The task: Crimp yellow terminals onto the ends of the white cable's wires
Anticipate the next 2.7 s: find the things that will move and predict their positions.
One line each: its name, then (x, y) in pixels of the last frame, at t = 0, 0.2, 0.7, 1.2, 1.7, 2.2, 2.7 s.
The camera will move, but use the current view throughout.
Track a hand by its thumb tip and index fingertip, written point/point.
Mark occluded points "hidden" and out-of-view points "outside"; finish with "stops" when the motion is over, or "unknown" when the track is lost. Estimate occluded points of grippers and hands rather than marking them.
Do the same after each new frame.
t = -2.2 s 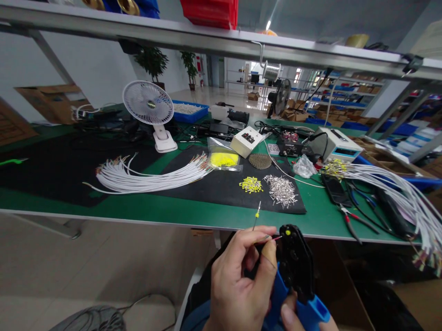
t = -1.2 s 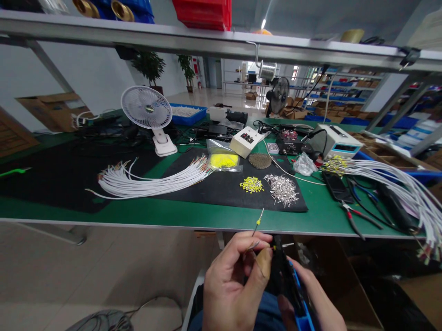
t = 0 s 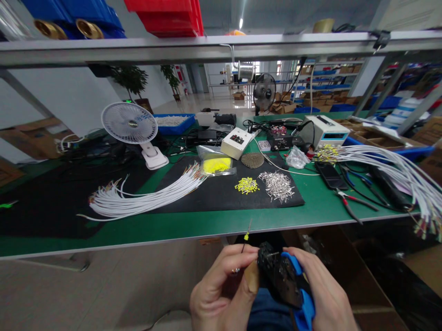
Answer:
blue-handled crimping tool: (287, 283) (288, 284) (292, 287) (297, 289) (299, 281) (325, 210) (323, 211)
white multi-wire cable: (240, 262) (241, 264) (251, 277) (260, 285) (242, 269) (231, 269) (216, 267)
yellow terminal: (271, 255) (272, 255) (278, 262) (286, 270) (262, 253) (245, 235) (206, 221)
left hand: (257, 264)/(259, 263) (260, 265)/(262, 264) (271, 277)/(273, 274) (280, 282)/(284, 277) (258, 262)/(259, 261) (232, 241)/(243, 236) (209, 239)/(207, 235)
right hand: (295, 293)/(288, 257) (297, 288)/(286, 258) (284, 288)/(279, 264) (275, 285)/(274, 275) (289, 284)/(286, 251) (317, 210)/(338, 205) (266, 197)/(268, 193)

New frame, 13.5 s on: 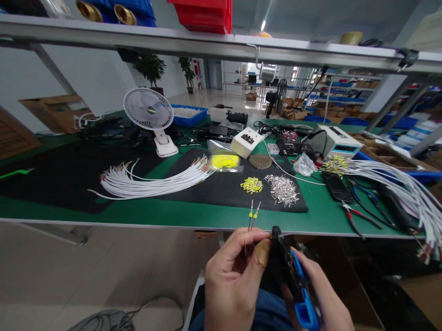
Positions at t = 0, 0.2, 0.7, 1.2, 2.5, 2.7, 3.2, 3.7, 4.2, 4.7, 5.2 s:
blue-handled crimping tool: (293, 276) (291, 274) (292, 276) (291, 275) (293, 276) (293, 279) (321, 232) (318, 208) (321, 212) stops
white multi-wire cable: (247, 248) (244, 250) (244, 252) (243, 254) (257, 269) (258, 268) (237, 256) (222, 246) (214, 244) (219, 249) (243, 242)
yellow terminal: hidden (277, 239) (276, 243) (275, 243) (280, 253) (279, 257) (256, 233) (232, 216) hidden hidden hidden
yellow terminal: hidden hidden hidden hidden hidden hidden hidden hidden hidden (256, 195) (260, 225)
left hand: (267, 242)/(270, 240) (265, 244)/(266, 241) (263, 251)/(266, 249) (264, 252)/(269, 250) (281, 264)/(286, 263) (277, 264)/(281, 262) (250, 240)/(252, 234) (227, 230)/(230, 217) (219, 230)/(219, 230) (226, 231)/(228, 231) (258, 233)/(262, 231)
right hand: (291, 294)/(292, 253) (303, 298)/(294, 253) (301, 295)/(291, 251) (298, 290)/(291, 255) (282, 277)/(277, 266) (284, 283)/(280, 255) (311, 238)/(322, 218) (310, 206)/(322, 200) (251, 195)/(251, 192) (255, 196)/(253, 196) (259, 227)/(256, 225)

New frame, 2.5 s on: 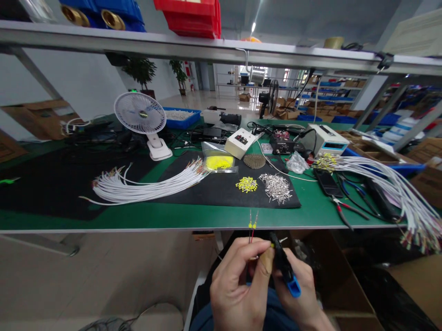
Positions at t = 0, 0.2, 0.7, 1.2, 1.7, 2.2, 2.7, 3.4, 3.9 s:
blue-handled crimping tool: (285, 267) (285, 270) (311, 225) (309, 203) (312, 206) stops
white multi-wire cable: (249, 259) (250, 259) (232, 250) (218, 243) (210, 241) (214, 246) (237, 238) (240, 239) (244, 240)
yellow terminal: (272, 246) (271, 249) (248, 228) (226, 214) hidden hidden hidden hidden hidden
yellow terminal: hidden hidden hidden hidden hidden (250, 193) (252, 221) (262, 227) (265, 230)
left hand: (271, 254)/(275, 253) (267, 254)/(271, 252) (243, 235)/(245, 229) (222, 228)/(225, 215) (214, 228)/(214, 228) (221, 228)/(223, 228) (251, 228)/(255, 226) (256, 235)/(257, 235) (257, 236)/(259, 238)
right hand: (276, 269)/(271, 259) (277, 274)/(273, 248) (302, 231)/(312, 211) (302, 202)/(312, 195) (245, 194)/(245, 191) (248, 194)/(247, 194) (252, 222)/(249, 221) (263, 232)/(261, 225) (275, 228)/(271, 220)

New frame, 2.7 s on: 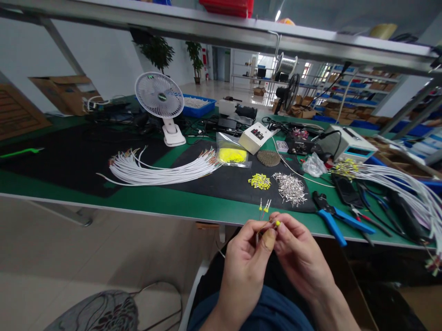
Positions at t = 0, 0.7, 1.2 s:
yellow terminal: (278, 223) (288, 231) (290, 235)
left hand: (276, 231)/(279, 230) (281, 239)/(281, 239) (282, 241)/(283, 243)
right hand: (277, 225)/(273, 223) (289, 237)/(287, 229) (302, 234)/(297, 224)

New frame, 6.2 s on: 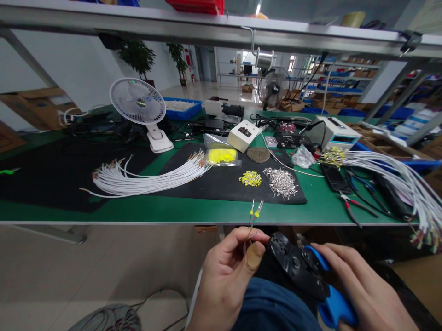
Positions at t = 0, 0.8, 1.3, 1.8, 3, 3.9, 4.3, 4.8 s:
blue-handled crimping tool: (309, 274) (322, 225) (318, 227) (292, 257) (286, 260) (288, 263) (289, 264) (288, 258)
white multi-wire cable: (247, 246) (265, 246) (259, 247) (249, 230) (240, 238) (240, 245) (241, 248) (252, 252)
yellow terminal: hidden (312, 175) (311, 178) (277, 214) (274, 229) (273, 235) (273, 238) hidden
left hand: (258, 245)/(263, 242) (278, 249)/(288, 239) (273, 247)/(278, 242) (264, 227)/(268, 218) (257, 235)/(262, 232) (257, 245)/(262, 241) (260, 250)/(266, 246) (268, 253)/(276, 248)
right hand: (338, 302)/(313, 252) (290, 247)/(289, 244) (287, 250)/(286, 252) (283, 282)/(280, 295) (293, 282)/(286, 240) (293, 272)/(287, 241) (292, 274)/(286, 243) (281, 256)/(278, 242)

